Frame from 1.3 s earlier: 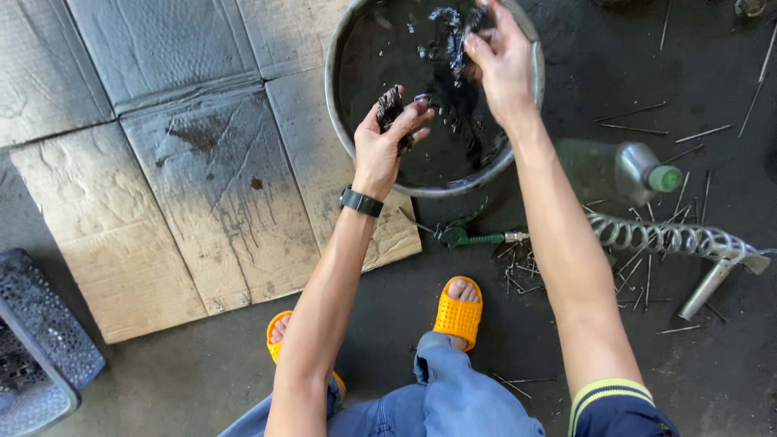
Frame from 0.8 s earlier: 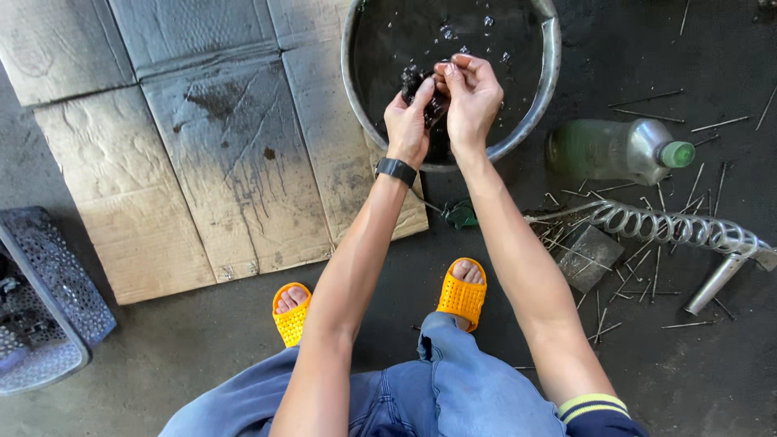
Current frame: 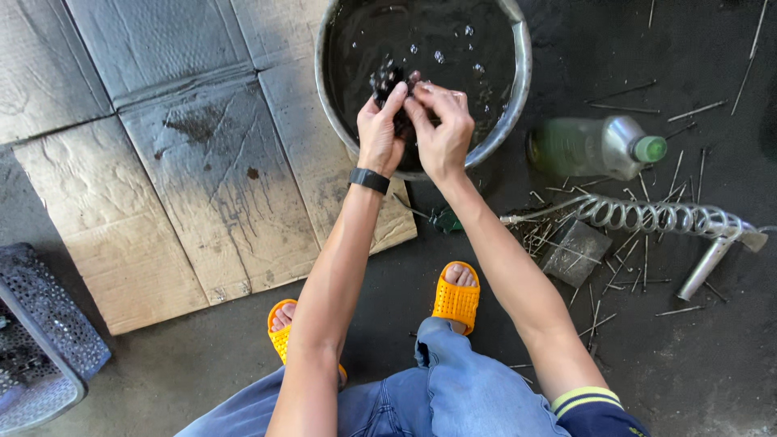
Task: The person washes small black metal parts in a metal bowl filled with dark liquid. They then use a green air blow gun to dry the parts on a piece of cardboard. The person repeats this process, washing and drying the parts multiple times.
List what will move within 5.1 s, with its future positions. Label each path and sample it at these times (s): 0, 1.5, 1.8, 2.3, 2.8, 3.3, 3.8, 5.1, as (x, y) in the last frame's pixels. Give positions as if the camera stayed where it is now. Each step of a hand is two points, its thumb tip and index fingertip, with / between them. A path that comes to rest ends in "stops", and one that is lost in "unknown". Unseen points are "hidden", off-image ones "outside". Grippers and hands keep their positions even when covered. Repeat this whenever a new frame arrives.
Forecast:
bunch of small black metal parts: (391, 92) (412, 96) (398, 96) (399, 93) (389, 99) (413, 116) (408, 119) (393, 100)
left hand: (404, 86)/(404, 79) (423, 101)/(416, 92) (413, 94)/(406, 83) (403, 83)/(407, 67) (395, 98)/(403, 83) (417, 118)/(417, 108) (417, 118)/(409, 112) (332, 82)/(399, 65)
right hand: (412, 94)/(416, 86) (428, 74)/(417, 61) (416, 74)/(415, 64) (458, 139)/(455, 135) (461, 138)/(468, 124) (446, 103)/(457, 84) (433, 111)/(438, 99) (446, 45)/(455, 33)

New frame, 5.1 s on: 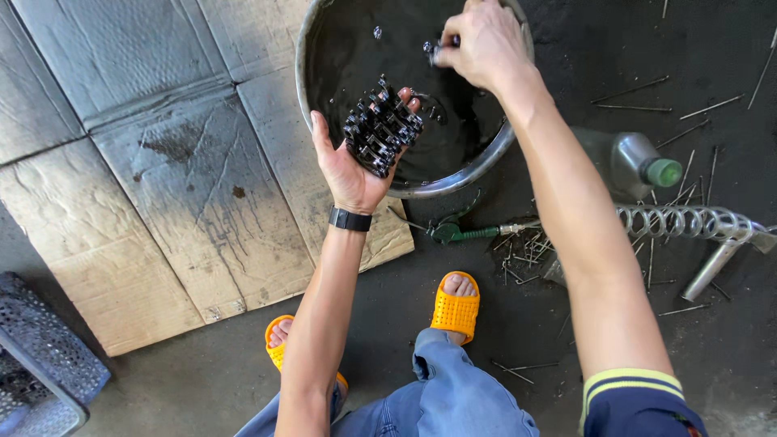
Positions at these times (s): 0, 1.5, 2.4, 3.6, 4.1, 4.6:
bunch of small black metal parts: (381, 129) (393, 139) (399, 162) (391, 146) (383, 116) (389, 151)
left hand: (313, 114)/(387, 90) (328, 122)/(398, 101) (362, 128)/(401, 115) (332, 133)/(397, 114) (354, 104)/(365, 103) (402, 199)/(373, 138)
right hand: (439, 57)/(449, 43) (369, 34)/(362, 13) (335, 65)/(330, 58) (428, 74)/(434, 46) unknown

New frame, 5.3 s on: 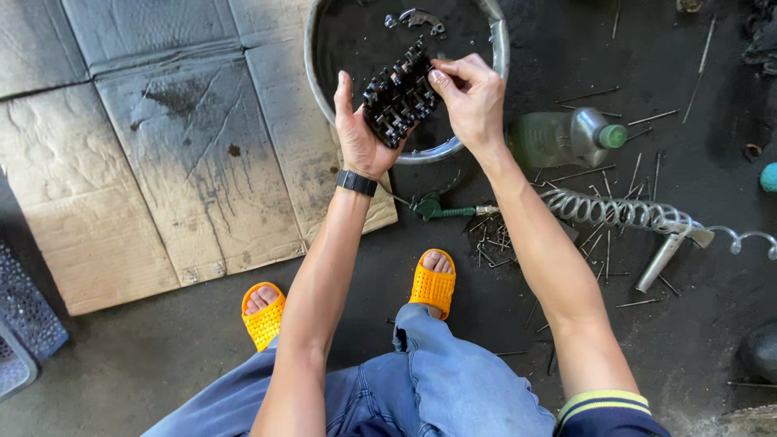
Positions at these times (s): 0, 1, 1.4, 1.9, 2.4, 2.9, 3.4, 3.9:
bunch of small black metal parts: (399, 98) (394, 97) (413, 95) (413, 89) (409, 82) (406, 78) (397, 70) (412, 61)
left hand: (343, 74)/(403, 71) (325, 74)/(396, 66) (402, 59)/(418, 66) (421, 82)/(403, 66) (412, 72)/(403, 61) (406, 62)/(386, 56) (423, 93)/(372, 34) (425, 96)/(406, 16)
right hand: (431, 75)/(433, 63) (376, 138)/(417, 58) (401, 112)/(408, 75) (419, 102)/(416, 74) (432, 77)/(420, 66) (397, 103)/(411, 80) (452, 113)/(461, 105) (466, 97)/(474, 102)

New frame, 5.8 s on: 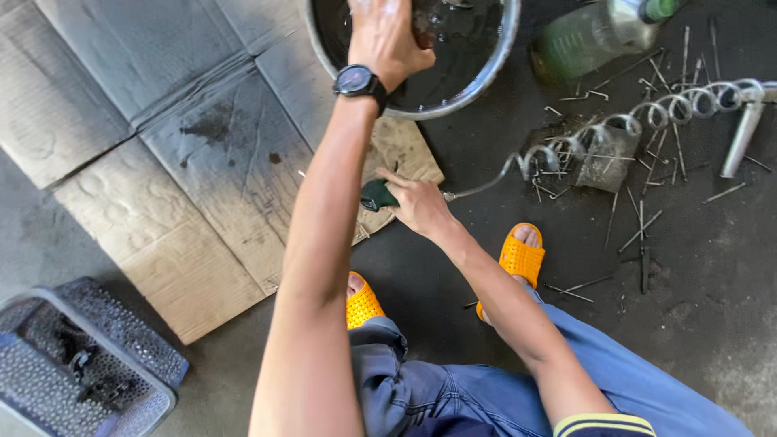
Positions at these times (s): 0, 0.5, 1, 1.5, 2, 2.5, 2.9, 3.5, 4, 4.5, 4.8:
bunch of small black metal parts: hidden (227, 49) (214, 94) (222, 97) (228, 99) (229, 95) (243, 96) (250, 92) (244, 94) (233, 88) (223, 83)
green air blow gun: (379, 194) (360, 165) (331, 143) (332, 137) (319, 142) (309, 135) (303, 121) (305, 127) (322, 127) (346, 133) (343, 157)
right hand: (389, 206)/(391, 187) (361, 181)/(367, 167) (329, 165)/(343, 167) (327, 159)/(339, 163) (319, 157)/(332, 163) (313, 154)/(327, 161) (307, 146)/(322, 153) (304, 151)/(320, 156) (321, 160)/(335, 169) (346, 164)/(359, 167) (344, 171)/(355, 166)

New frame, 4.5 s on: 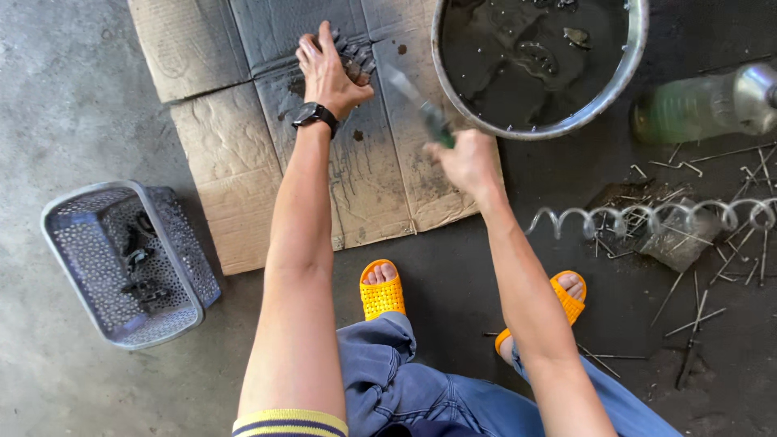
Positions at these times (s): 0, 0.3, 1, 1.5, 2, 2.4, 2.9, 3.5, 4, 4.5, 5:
bunch of small black metal parts: (350, 58) (342, 52) (356, 57) (362, 59) (369, 62) (360, 60) (344, 80) (350, 71) (344, 56) (348, 72) (353, 71)
green air blow gun: (436, 125) (424, 146) (414, 149) (406, 136) (409, 132) (411, 144) (435, 136) (428, 140) (428, 151) (432, 125) (430, 116)
left hand: (361, 82)/(324, 25) (359, 65)/(312, 27) (367, 47)/(318, 53) (376, 51)/(353, 66) (381, 51)/(349, 57) (371, 51)/(324, 53) (357, 48)/(346, 67) (357, 35)/(346, 54) (356, 69)/(322, 37) (362, 82)/(340, 50) (366, 76)/(360, 42)
right hand: (426, 153)/(436, 159) (422, 159)/(432, 159) (413, 154)/(425, 161) (399, 147)/(414, 152) (403, 149)/(419, 154) (410, 152)/(425, 155) (421, 151)/(433, 156) (416, 160)/(427, 154) (431, 158)/(444, 160) (426, 144)/(444, 148) (420, 140)/(432, 140)

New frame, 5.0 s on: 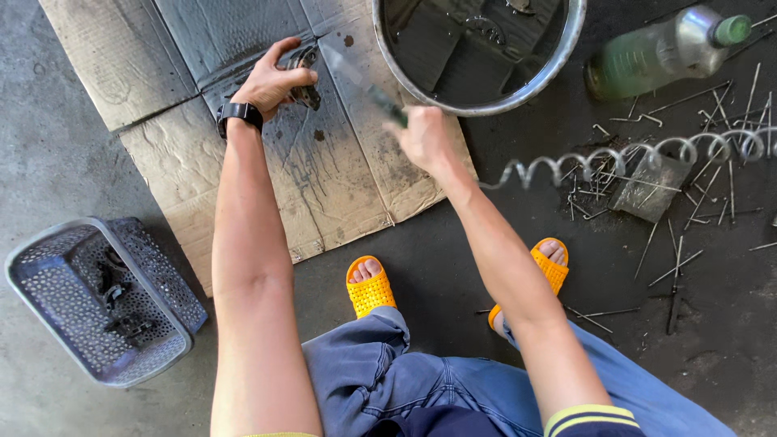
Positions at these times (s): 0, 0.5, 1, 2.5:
bunch of small black metal parts: (301, 73) (303, 75) (302, 67) (283, 70)
green air blow gun: (388, 107) (385, 103) (390, 112) (375, 138)
left hand: (315, 76)/(304, 41) (311, 71)/(304, 39) (306, 56)/(295, 40) (279, 49)/(282, 61)
right hand: (382, 133)/(395, 131) (382, 129)/(392, 131) (386, 136)/(397, 137) (377, 150)/(383, 149)

